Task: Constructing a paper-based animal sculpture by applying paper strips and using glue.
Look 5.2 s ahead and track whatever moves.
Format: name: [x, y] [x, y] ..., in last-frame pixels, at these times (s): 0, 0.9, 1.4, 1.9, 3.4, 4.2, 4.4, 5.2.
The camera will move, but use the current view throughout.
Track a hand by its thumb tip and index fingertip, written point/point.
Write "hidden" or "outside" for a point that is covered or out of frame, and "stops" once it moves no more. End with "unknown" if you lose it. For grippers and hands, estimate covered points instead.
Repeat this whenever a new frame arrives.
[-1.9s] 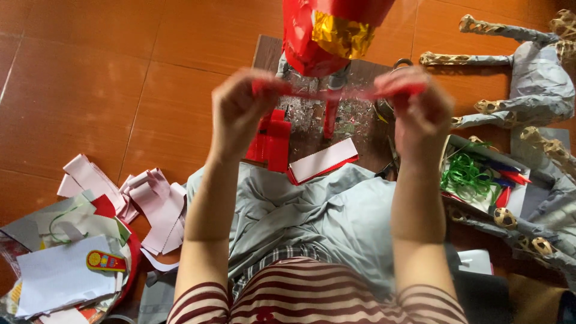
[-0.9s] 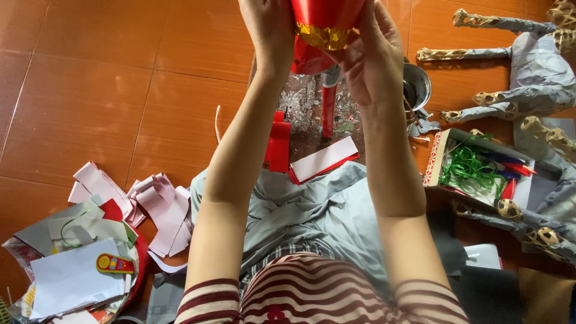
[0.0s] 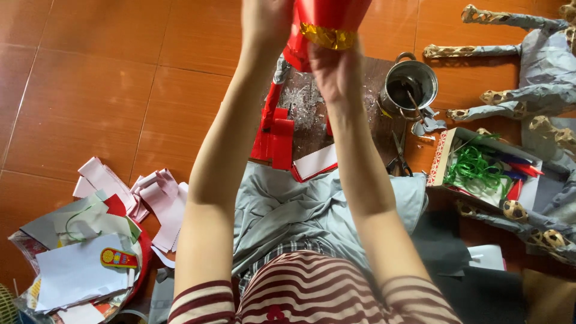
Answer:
red paper horse sculpture: [320, 34] [318, 30] [313, 41] [314, 44] [375, 52] [416, 69] [442, 65] [351, 90]
red paper strip: [331, 13] [327, 14] [321, 17] [323, 24] hidden hidden hidden hidden
right hand: [343, 23]/[330, 14] [371, 21]/outside [374, 31]/outside [379, 32]/outside [393, 127]/[405, 112] [370, 125]/[374, 118] [376, 123]/[381, 114] [352, 134]/[362, 122]

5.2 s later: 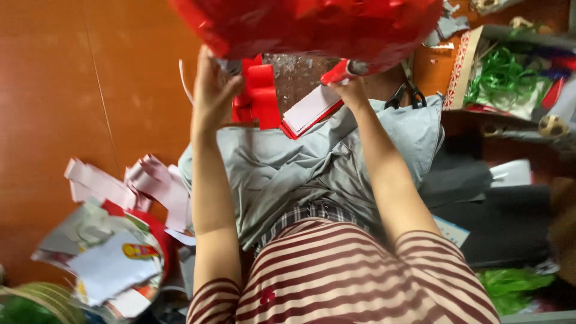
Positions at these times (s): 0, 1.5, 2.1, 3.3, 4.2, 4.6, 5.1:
red paper horse sculpture: [311, 27] [244, 82] [256, 61] outside outside outside outside
left hand: [244, 80]/[217, 44] [199, 112]/[195, 100] [212, 90]/[201, 76] [261, 64]/[249, 59] [265, 85]/[240, 58] [250, 103]/[241, 92] [259, 104]/[251, 95]
right hand: [327, 83]/[337, 63] [379, 33]/[384, 19] [364, 39]/[365, 28] [347, 54]/[355, 43] [370, 86]/[384, 68] [460, 117]/[469, 108] [474, 84]/[484, 75]

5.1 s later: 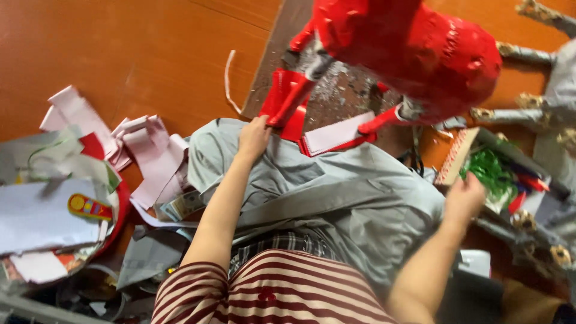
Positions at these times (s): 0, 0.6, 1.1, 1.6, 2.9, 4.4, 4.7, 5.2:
red paper horse sculpture: [405, 54] [425, 31] outside outside outside stops
small yellow glue tube: [444, 133] hidden hidden hidden hidden hidden [425, 150] [315, 143]
left hand: [270, 128]/[267, 118] [268, 121]/[270, 108] [201, 39]/[198, 54] [200, 75]/[197, 81] [212, 114]/[207, 118] [212, 112]/[210, 114] [214, 111]/[212, 112] [294, 139]/[302, 129]
right hand: [452, 179]/[460, 175] [359, 128]/[367, 121] [320, 95]/[320, 86] [350, 103]/[351, 91] [416, 112]/[432, 101] [413, 149]/[431, 149] [442, 130]/[439, 132] [313, 145]/[312, 140]

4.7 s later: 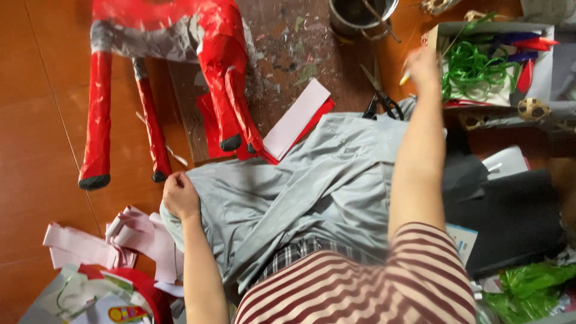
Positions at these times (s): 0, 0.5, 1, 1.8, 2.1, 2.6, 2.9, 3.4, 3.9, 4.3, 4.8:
small yellow glue tube: [405, 79] [275, 157] hidden hidden hidden hidden hidden hidden hidden hidden [174, 244]
stack of white paper sheets: [104, 313] [104, 313] [104, 313] [104, 313] [104, 313] [104, 313] [135, 311] [126, 323] outside outside [176, 240]
left hand: [182, 173]/[182, 174] [253, 167]/[257, 150] [256, 156]/[264, 156] [259, 145]/[268, 149] [246, 140]/[259, 144] [155, 233]/[151, 232] outside/[137, 317] [147, 321]/outside outside outside [182, 235]/[180, 221]
right hand: [408, 52]/[408, 55] [273, 161]/[270, 157] [252, 183]/[252, 177] [265, 180]/[255, 172] [248, 180]/[238, 174] [261, 151]/[248, 140] [268, 136]/[260, 135] [268, 154]/[263, 150] [269, 163]/[263, 154] [268, 162]/[262, 154] [261, 225]/[238, 228]

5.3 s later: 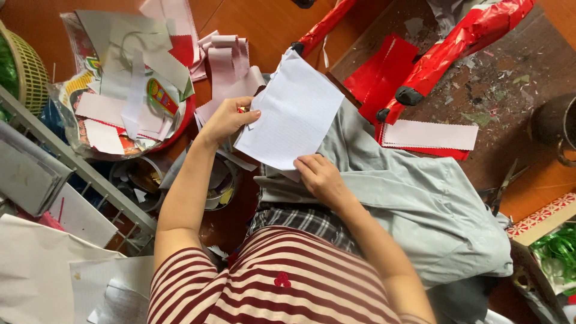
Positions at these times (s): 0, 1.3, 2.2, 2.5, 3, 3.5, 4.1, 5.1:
small yellow glue tube: [242, 109] [258, 111] hidden hidden hidden hidden [364, 134] hidden
stack of white paper sheets: [290, 112] [315, 121] [207, 134] [206, 143] stops
single white paper sheet: hidden hidden [451, 130] [403, 124] [402, 125] [362, 179] [370, 167] [383, 161]
left hand: [259, 112]/[266, 104] [278, 115]/[279, 92] [170, 128]/[168, 124] [183, 112]/[172, 105] [368, 113]/[372, 111] [390, 158]/[398, 147] [385, 150]/[381, 138] [366, 162]/[367, 156]
right hand: [301, 171]/[296, 161] [302, 141]/[301, 149] [471, 132]/[474, 139] [452, 136]/[447, 145] [457, 145]/[472, 139] [413, 143]/[404, 146] [404, 139]/[408, 141] [395, 150]/[393, 139]

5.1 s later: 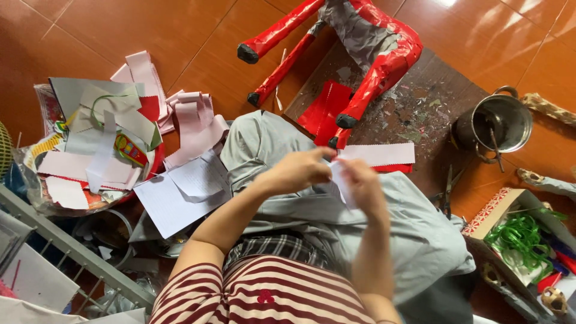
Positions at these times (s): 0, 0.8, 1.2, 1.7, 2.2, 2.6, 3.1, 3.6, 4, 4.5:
single white paper sheet: [342, 180] [332, 178] [332, 185] [348, 166] [330, 183] [328, 184] [328, 167] [313, 150] [309, 149] [274, 137]
left hand: [326, 182]/[326, 176] [328, 177]/[325, 171] [329, 176]/[329, 176] [318, 176]/[323, 174] [331, 190]/[331, 184] [327, 163]/[330, 156] [312, 150]/[327, 154] [315, 148]/[318, 143] [304, 139]/[313, 143] [279, 114]/[281, 121]
right hand: [352, 170]/[347, 161] [331, 180]/[335, 165] [334, 176]/[338, 173] [378, 158]/[375, 160] [340, 171]/[344, 158] [334, 175]/[335, 165] [340, 165]/[341, 162] [320, 168]/[322, 156] [314, 164]/[316, 155] [356, 151]/[369, 128]

